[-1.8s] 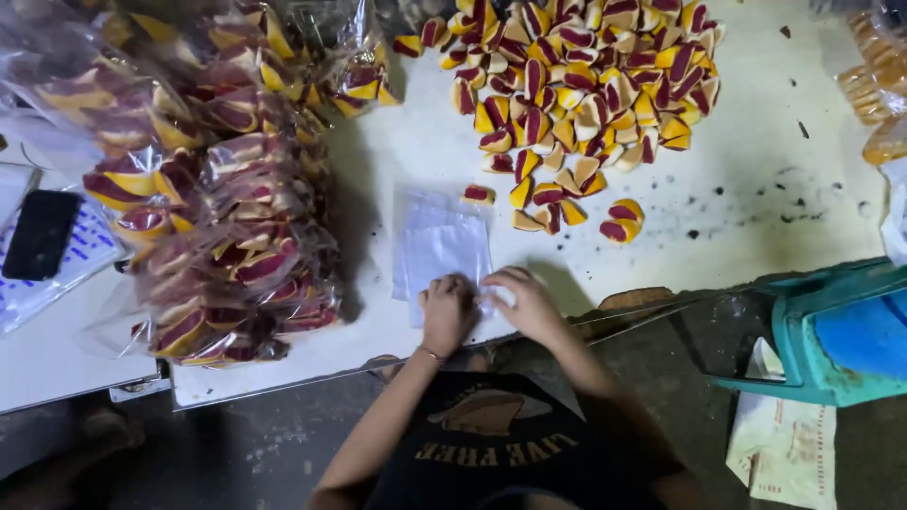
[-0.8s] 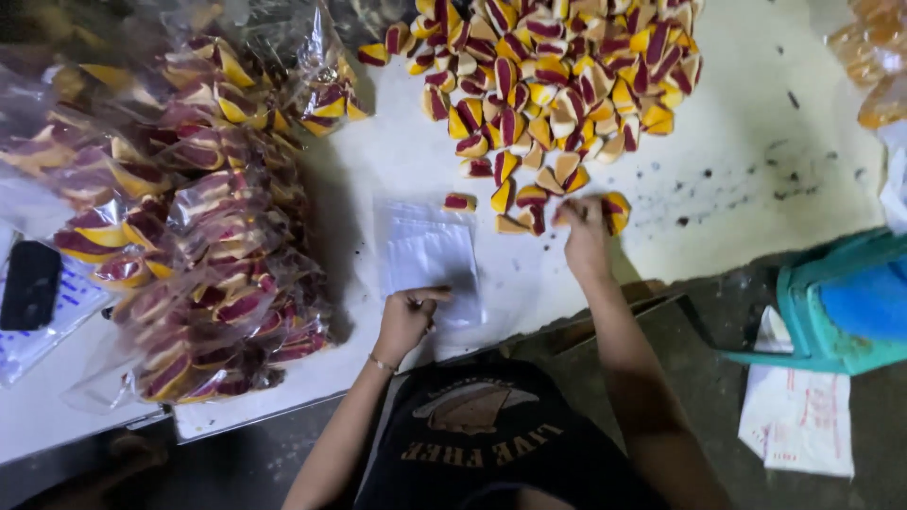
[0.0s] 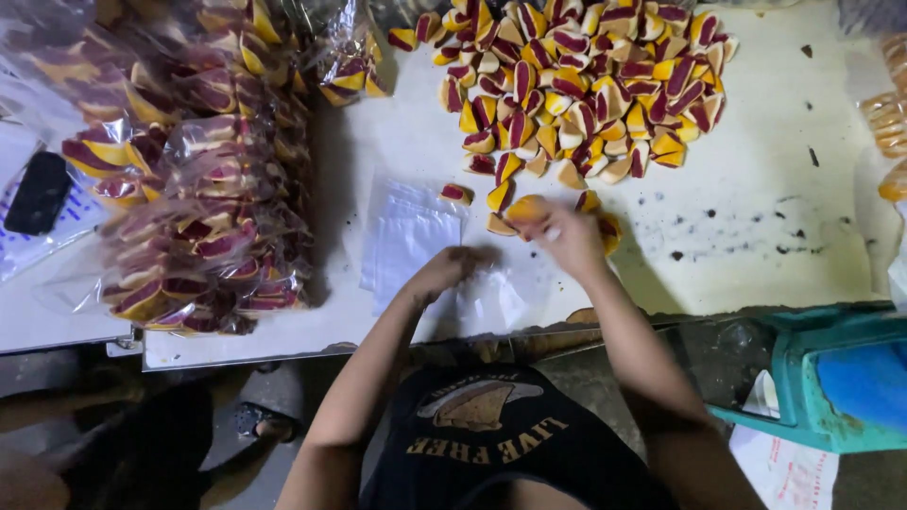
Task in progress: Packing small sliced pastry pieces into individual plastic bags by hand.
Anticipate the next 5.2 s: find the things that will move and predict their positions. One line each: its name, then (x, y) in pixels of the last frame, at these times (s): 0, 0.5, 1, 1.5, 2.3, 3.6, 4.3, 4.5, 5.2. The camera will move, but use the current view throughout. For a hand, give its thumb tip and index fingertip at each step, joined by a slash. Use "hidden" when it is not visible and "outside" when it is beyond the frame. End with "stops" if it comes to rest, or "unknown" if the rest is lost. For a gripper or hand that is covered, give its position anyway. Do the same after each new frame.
small clear plastic bag: (489, 295) (465, 317) (415, 264) (425, 274) (465, 292) (431, 298) (468, 273) (435, 269) (344, 93)
bunch of red and yellow pastry slices: (529, 214) (440, 327) (394, 277) (414, 295) (457, 313) (426, 320) (475, 297) (447, 294) hidden
bunch of red and tan pastry slices: hidden (518, 207) (516, 206) (492, 221) (446, 270) (404, 283) (440, 271) (402, 259) hidden
red and yellow pastry slice: hidden hidden hidden (526, 219) (526, 219) (522, 198) (482, 257) hidden hidden
left hand: (483, 261)/(492, 256) (472, 289)/(469, 288) (404, 250)/(402, 251) (410, 264)/(409, 262) (480, 271)/(467, 271) (423, 272)/(419, 278) (483, 261)/(457, 251) (444, 235)/(439, 235) (414, 289)/(411, 286)
right hand: (513, 233)/(527, 228) (448, 338)/(442, 316) (527, 217)/(514, 203) (489, 231)/(482, 216) (465, 274)/(461, 260) (533, 205)/(525, 196) (487, 285)/(479, 245) (451, 274)/(436, 273) (342, 77)/(341, 70)

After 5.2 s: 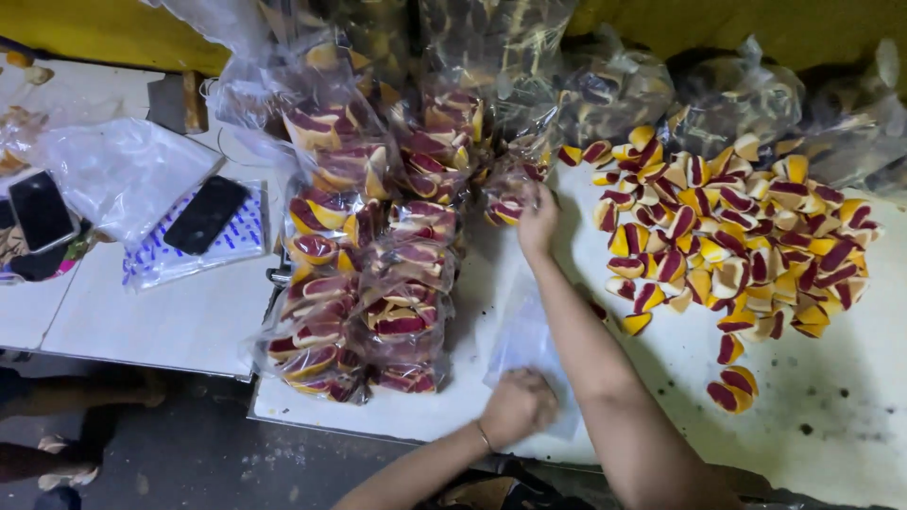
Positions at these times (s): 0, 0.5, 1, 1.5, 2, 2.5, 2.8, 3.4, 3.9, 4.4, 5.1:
small clear plastic bag: hidden (545, 354) (639, 418) (606, 416) (565, 415) (575, 419) (609, 413) (706, 481) (622, 419) (573, 418) (572, 402)
bunch of red and yellow pastry slices: hidden hidden hidden hidden (702, 284) (681, 307) (693, 348) (685, 499) (598, 430) (550, 427) (553, 410)
bunch of red and yellow pastry slices: hidden hidden hidden hidden hidden hidden hidden (823, 419) (783, 399) (752, 384) (751, 377)
left hand: (556, 411)/(555, 406) (547, 360)/(539, 360) (603, 406)/(611, 419) (568, 417)/(589, 417) (536, 412)/(560, 404) (547, 395)/(572, 398) (597, 398)/(598, 385) (718, 451)/(709, 448) (616, 405)/(609, 405) (572, 405)/(567, 408) (569, 386)/(567, 387)
right hand: (529, 188)/(527, 181) (539, 379)/(527, 325) (654, 398)/(656, 394) (668, 318)/(682, 306) (705, 290)/(696, 278) (676, 319)/(677, 292) (666, 350)/(682, 334) outside/(686, 489) (736, 339)/(760, 341) (739, 384)/(760, 374) (728, 371)/(726, 365)

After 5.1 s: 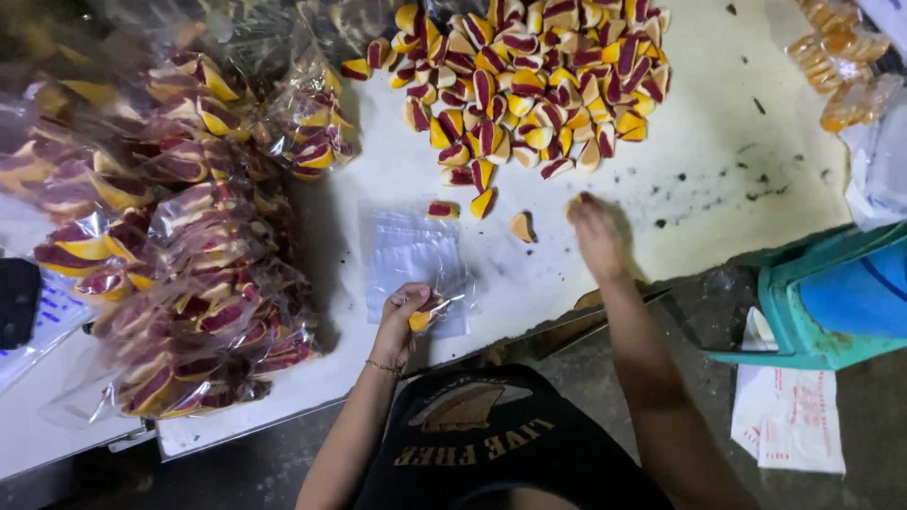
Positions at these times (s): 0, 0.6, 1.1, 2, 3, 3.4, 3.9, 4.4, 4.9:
small clear plastic bag: (437, 300) (475, 307) (462, 296) (417, 276) (458, 312) (458, 298) (422, 280) (378, 266) (315, 181)
bunch of red and yellow pastry slices: (422, 316) (461, 324) (455, 320) (416, 294) (458, 333) (456, 323) (423, 307) (383, 296) hidden
bunch of red and yellow pastry slices: (580, 205) (617, 193) (531, 229) (391, 263) (437, 307) (428, 296) (383, 276) (329, 259) hidden
bunch of red and yellow pastry slices: (483, 203) (483, 203) (483, 203) (483, 203) (516, 220) (537, 213) (447, 260) (397, 259) hidden
left hand: (427, 288)/(429, 290) (461, 297)/(460, 299) (448, 287)/(447, 290) (419, 264)/(418, 263) (454, 302)/(441, 296) (458, 290)/(440, 280) (431, 277)/(415, 267) (383, 260)/(382, 252) (372, 287)/(377, 291)
right hand: (572, 209)/(567, 205) (606, 192)/(619, 174) (520, 234)/(529, 215) (475, 238)/(449, 219) (518, 213)/(518, 205) (537, 215)/(552, 209) (443, 270)/(439, 243) (393, 287)/(387, 277) (315, 163)/(312, 165)

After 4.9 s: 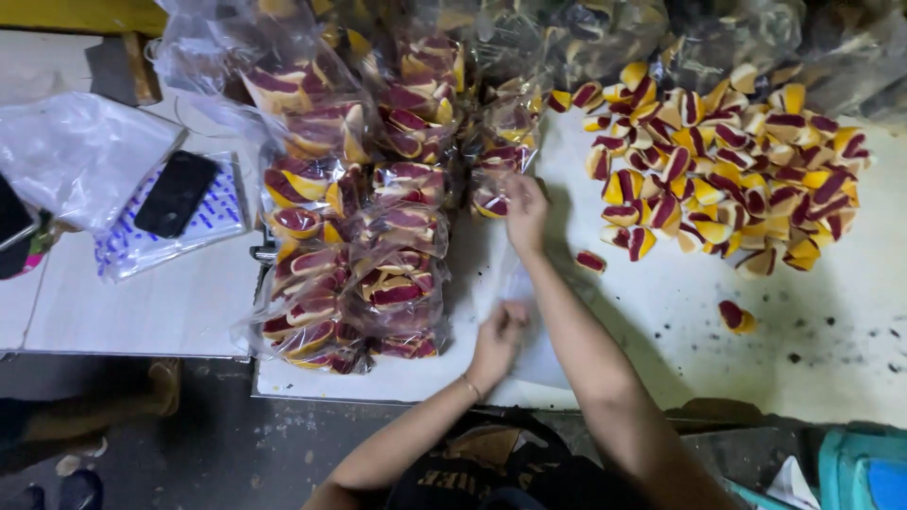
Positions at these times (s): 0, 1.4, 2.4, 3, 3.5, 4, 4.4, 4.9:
small clear plastic bag: hidden (583, 374) (594, 333) (612, 347) (642, 360) (666, 375) (597, 373) (547, 356)
bunch of red and yellow pastry slices: hidden (641, 247) (596, 331) (697, 354) (670, 359) (637, 366) (573, 381) (524, 368)
left hand: (520, 313)/(523, 319) (548, 376)/(571, 368) (640, 328)/(652, 313) (624, 334)/(620, 331) (678, 359)/(682, 353) (642, 317)/(630, 298) (604, 350)/(591, 354) (538, 339)/(532, 343)
right hand: (513, 177)/(509, 177) (647, 259)/(665, 249) (603, 342)/(591, 324) (687, 359)/(708, 332) (620, 361)/(618, 351) (636, 382)/(632, 354) (584, 399)/(591, 381) (669, 274)/(668, 259)

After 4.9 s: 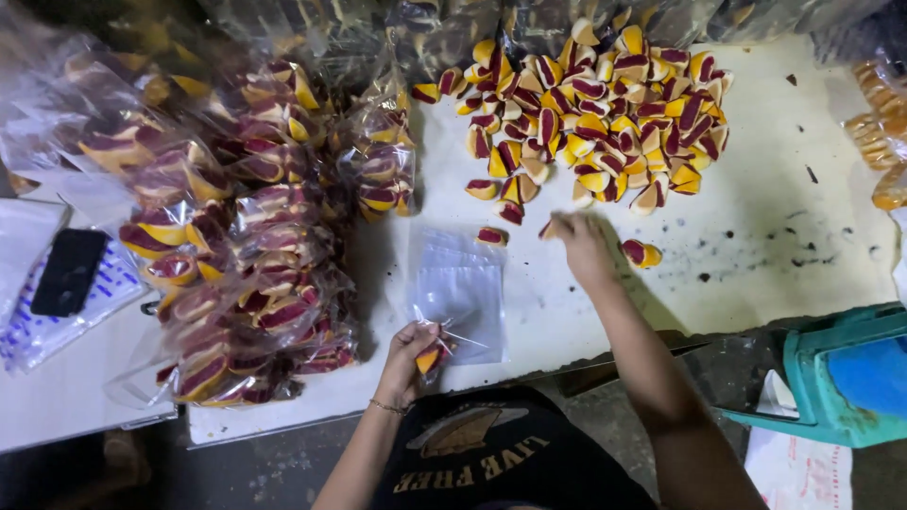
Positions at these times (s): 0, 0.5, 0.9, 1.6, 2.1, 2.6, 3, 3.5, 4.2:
small clear plastic bag: (451, 340) (490, 349) (487, 338) (509, 326) (441, 335) (487, 344) (496, 349) (486, 310) (440, 311)
bunch of red and yellow pastry slices: (431, 357) (488, 370) (491, 362) (499, 357) (434, 358) (490, 368) (510, 374) (497, 334) (436, 333)
bunch of red and yellow pastry slices: hidden (578, 209) (572, 253) (487, 315) (418, 323) (471, 332) (486, 341) (473, 304) (418, 299)
bunch of red and tan pastry slices: hidden hidden hidden hidden hidden (589, 195) (585, 229) (586, 242) (517, 249)
left hand: (438, 327)/(435, 332) (495, 334)/(490, 341) (486, 328)/(485, 331) (520, 329)/(510, 308) (441, 326)/(436, 318) (494, 334)/(482, 327) (508, 336)/(500, 332) (502, 299)/(488, 289) (439, 301)/(435, 293)
right hand: (558, 234)/(552, 220) (580, 223)/(576, 205) (567, 247)/(580, 232) (502, 310)/(484, 303) (539, 213)/(538, 198) (591, 209)/(580, 199) (562, 230)/(578, 212) (571, 241)/(588, 227) (507, 265)/(513, 244)

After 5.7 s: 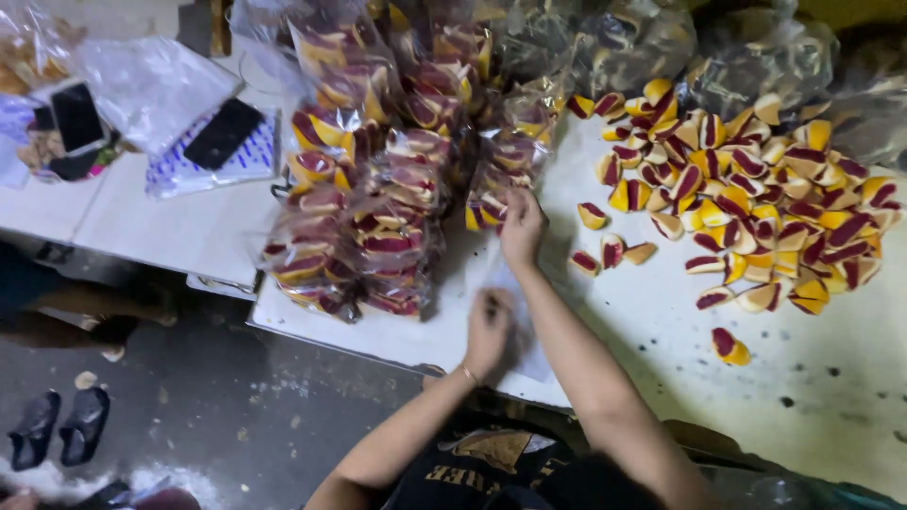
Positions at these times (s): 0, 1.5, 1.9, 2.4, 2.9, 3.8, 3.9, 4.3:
small clear plastic bag: (496, 203) (476, 202) stops
small clear plastic bag: hidden (545, 359) (573, 367) (579, 330) (557, 329) (560, 334) (554, 343) (522, 353)
bunch of red and yellow pastry slices: hidden (666, 281) (643, 248) (631, 215) (566, 326) (543, 344) (537, 351) (513, 368)
red and cream pastry slice: hidden (690, 255) (690, 255) (690, 255) (690, 255) (690, 255) (686, 252) (671, 239)
left hand: (511, 303)/(497, 300) (528, 359)/(553, 359) (552, 361)/(563, 353) (567, 328)/(567, 320) (579, 321)/(581, 321) (558, 316)/(557, 319) (552, 324)/(548, 325) (532, 338)/(526, 337)
right hand: (513, 196)/(507, 196) (653, 280)/(672, 263) (640, 260)/(635, 249) (624, 224)/(627, 201) (571, 340)/(578, 319) (643, 295)/(658, 285) (679, 246)/(709, 243) (668, 244)/(694, 232)

